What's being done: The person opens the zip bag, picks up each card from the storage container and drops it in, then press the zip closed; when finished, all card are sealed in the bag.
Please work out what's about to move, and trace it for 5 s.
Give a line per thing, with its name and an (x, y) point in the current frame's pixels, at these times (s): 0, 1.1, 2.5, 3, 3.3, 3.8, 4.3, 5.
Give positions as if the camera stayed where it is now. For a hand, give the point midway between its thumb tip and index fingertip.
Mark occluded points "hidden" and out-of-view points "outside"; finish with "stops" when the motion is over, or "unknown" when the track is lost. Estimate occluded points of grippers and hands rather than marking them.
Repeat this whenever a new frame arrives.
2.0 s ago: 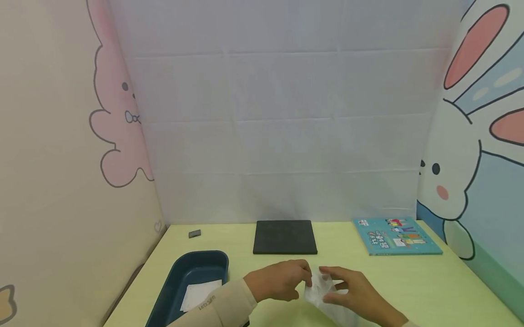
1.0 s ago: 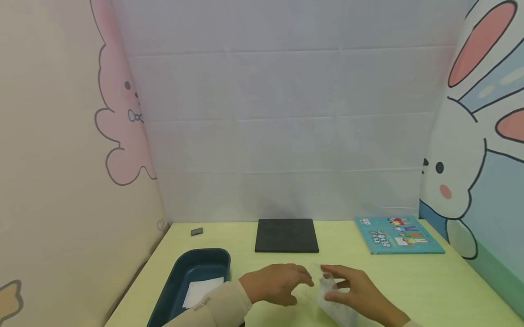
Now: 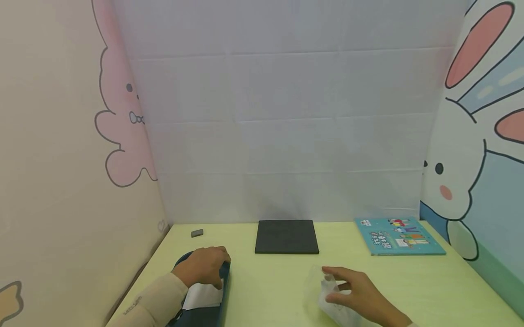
blank white card: (204, 295) (210, 289) (209, 287) (209, 290) (207, 283) (214, 267) (239, 265) (280, 275)
left hand: (224, 277) (206, 294) (206, 292) (203, 287) (202, 280) (210, 267) (235, 267) (276, 276)

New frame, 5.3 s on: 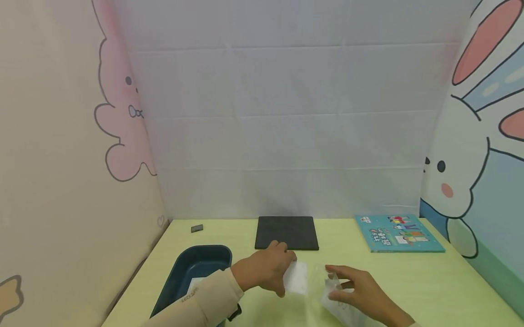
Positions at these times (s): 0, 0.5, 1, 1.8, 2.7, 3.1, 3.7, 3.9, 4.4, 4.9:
blank white card: (294, 277) (307, 279) (316, 287) (316, 287) hidden hidden hidden hidden hidden hidden
white card with a small drawing: (196, 283) (196, 283) (196, 283) (196, 283) (196, 283) (196, 283) (196, 283) (196, 283) (196, 283) (213, 284)
left hand: (289, 278) (299, 283) (306, 295) (296, 291) (310, 304) (290, 289) (244, 270) (233, 268) (216, 276) (209, 286)

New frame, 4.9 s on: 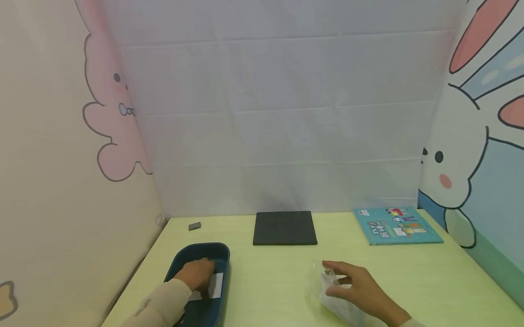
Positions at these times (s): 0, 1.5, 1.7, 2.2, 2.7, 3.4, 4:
white card with a small drawing: (209, 287) (208, 283) (210, 282) (207, 270) (238, 256) (293, 265) (306, 276)
left hand: (208, 285) (208, 282) (208, 282) (200, 270) (235, 258) (284, 264) (298, 276)

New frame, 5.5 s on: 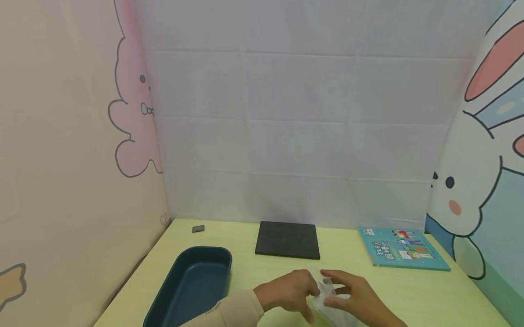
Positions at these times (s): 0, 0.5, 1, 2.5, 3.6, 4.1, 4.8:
clear plastic zip bag: (332, 302) (332, 302) (318, 295) (305, 277) (307, 290) (306, 314) (302, 306)
left hand: (312, 314) (313, 306) (302, 287) (300, 261) (304, 282) (297, 308) (288, 294)
right hand: (322, 285) (321, 285) (317, 283) (319, 266) (314, 285) (318, 307) (311, 282)

